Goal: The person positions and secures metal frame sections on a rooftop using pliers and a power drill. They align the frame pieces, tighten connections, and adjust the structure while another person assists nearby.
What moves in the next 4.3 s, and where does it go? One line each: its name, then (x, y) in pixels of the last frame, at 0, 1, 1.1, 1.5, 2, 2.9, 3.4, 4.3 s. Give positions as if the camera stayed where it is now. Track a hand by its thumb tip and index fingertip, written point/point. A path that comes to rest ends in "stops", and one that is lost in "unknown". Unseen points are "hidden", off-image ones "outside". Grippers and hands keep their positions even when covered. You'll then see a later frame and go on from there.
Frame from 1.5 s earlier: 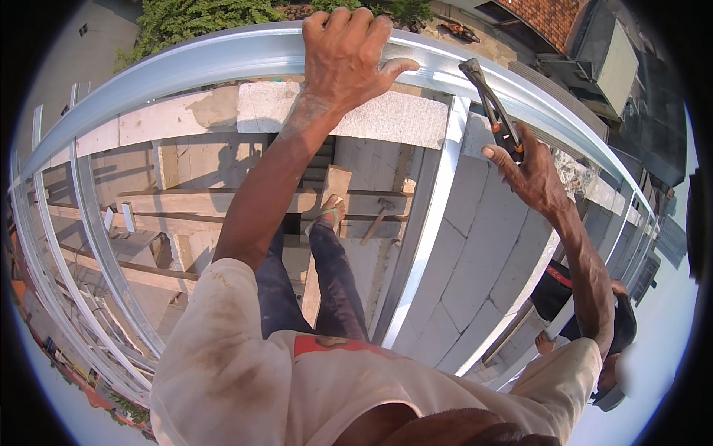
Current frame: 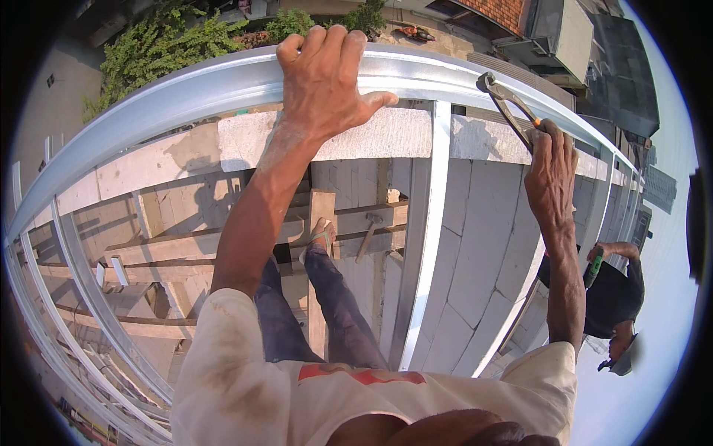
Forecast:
metal pincer pliers with orange-trimmed handles: (511, 109) (502, 86) (501, 84) (516, 68) (507, 88) (495, 83) (495, 82) (505, 124)
right hand: (537, 145)/(536, 132) (536, 109)/(535, 93) (537, 104)/(535, 90) (561, 82)/(549, 69) (539, 113)/(537, 105) (523, 105)/(522, 95) (534, 109)/(523, 81) (506, 180)/(503, 180)

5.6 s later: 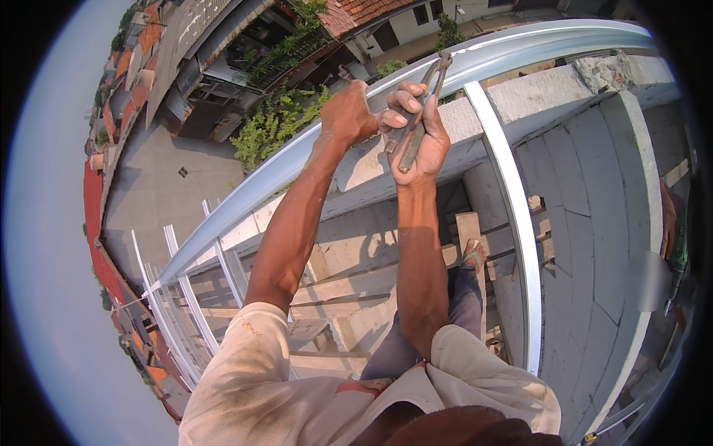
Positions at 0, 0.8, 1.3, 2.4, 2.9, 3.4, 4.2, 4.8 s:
metal pincer pliers with orange-trimmed handles: (424, 106) (414, 95) (432, 91) (459, 84) (428, 95) (439, 87) (451, 97) (543, 191)
left hand: (387, 119)/(361, 96) (375, 108)/(363, 94) (392, 124)/(362, 101) (395, 119)/(363, 94) (385, 118)/(361, 96) (398, 120)/(366, 95) (410, 115)/(379, 87) (396, 114)/(368, 90)
right hand: (439, 98)/(427, 84) (412, 70)/(391, 75) (449, 77)/(421, 61) (462, 56)/(447, 64) (440, 82)/(415, 67) (451, 56)/(442, 70) (455, 66)/(436, 71) (530, 210)/(546, 212)

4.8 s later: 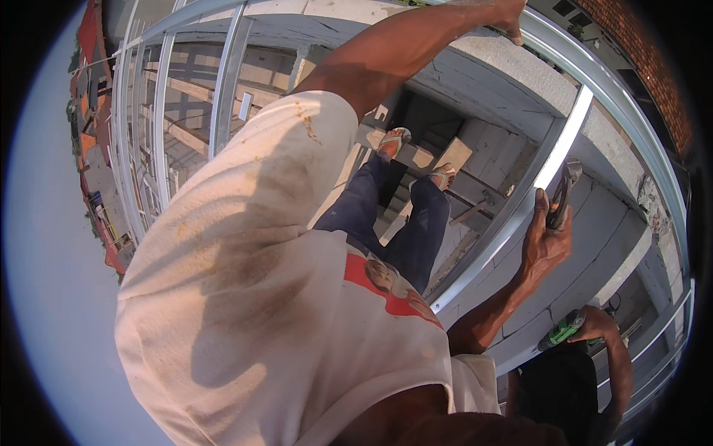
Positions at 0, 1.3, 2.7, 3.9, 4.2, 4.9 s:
metal pincer pliers with orange-trimmed handles: (561, 196) (487, 219) (500, 223) (607, 151) (607, 141) (601, 142)
left hand: (515, 41)/(512, 8) (508, 29)/(489, 3) (490, 5)/(492, 1) stops
right hand: (544, 195)/(548, 210) (494, 215)/(514, 224) (505, 221)/(516, 229) (623, 184)/(603, 162) (625, 174)/(608, 153) (592, 150)/(597, 178)

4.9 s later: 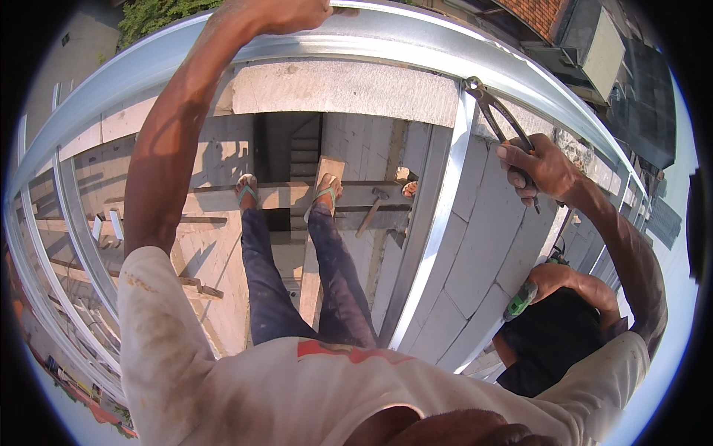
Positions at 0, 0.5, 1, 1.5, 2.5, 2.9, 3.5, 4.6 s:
metal pincer pliers with orange-trimmed handles: (505, 129) (511, 133) (493, 133) (524, 139) (519, 143) stops
left hand: (304, 6)/outside (304, 9)/outside (307, 5)/outside (312, 13)/(312, 14) (309, 4)/outside (307, 6)/outside (357, 16)/outside (364, 9)/(317, 11)
right hand: (497, 148)/(510, 171) (513, 137)/(501, 161) (483, 152)/(489, 174) (525, 138)/(507, 164) (511, 152)/(509, 173) (519, 143)/(503, 163) (529, 150)/(511, 159) (528, 161)/(506, 154)

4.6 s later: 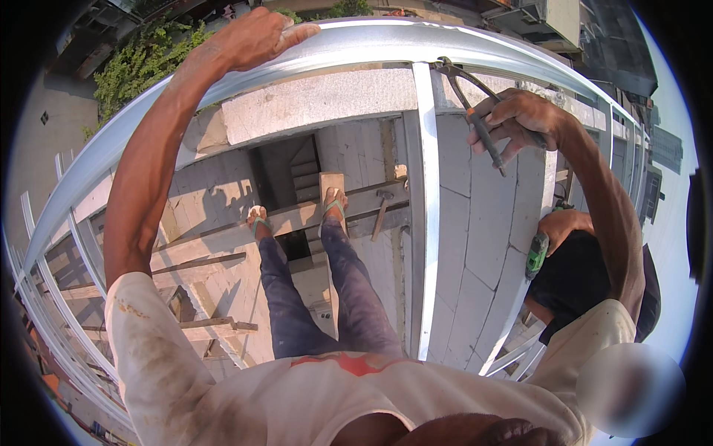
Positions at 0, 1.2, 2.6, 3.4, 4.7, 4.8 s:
metal pincer pliers with orange-trimmed handles: (479, 104) (475, 96) (451, 100) (448, 117) (438, 101) (435, 102)
right hand: (492, 117)/(474, 118) (470, 92)/(471, 117) (450, 98)/(444, 117) (447, 122)/(437, 127) (437, 115)/(448, 135) (435, 116)/(445, 138)

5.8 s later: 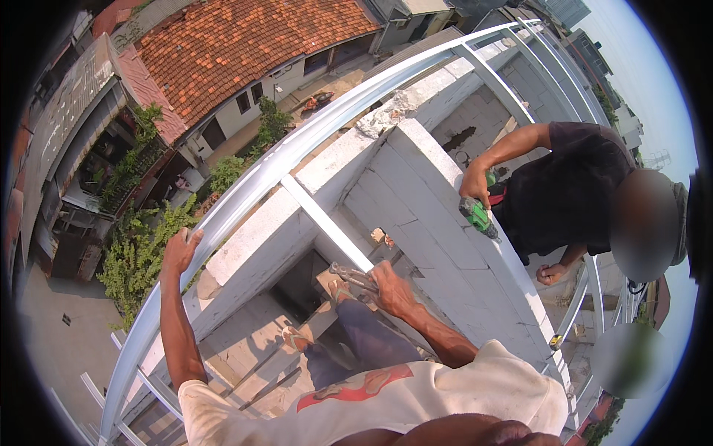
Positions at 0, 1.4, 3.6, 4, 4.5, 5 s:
metal pincer pliers with orange-trimmed handles: (359, 278) (134, 266) (158, 242) (155, 264) (150, 347) (191, 392)
left hand: (202, 232)/(186, 232) (190, 409)/(180, 420) (240, 424)/(234, 417) (240, 426)/(234, 418) (240, 425)/(232, 418) (249, 422)/(235, 416)
right hand: (367, 294)/(373, 277) (135, 282)/(147, 263) (159, 257)/(169, 244) (150, 277)/(160, 261) (153, 358)/(158, 350) (197, 400)/(198, 395)

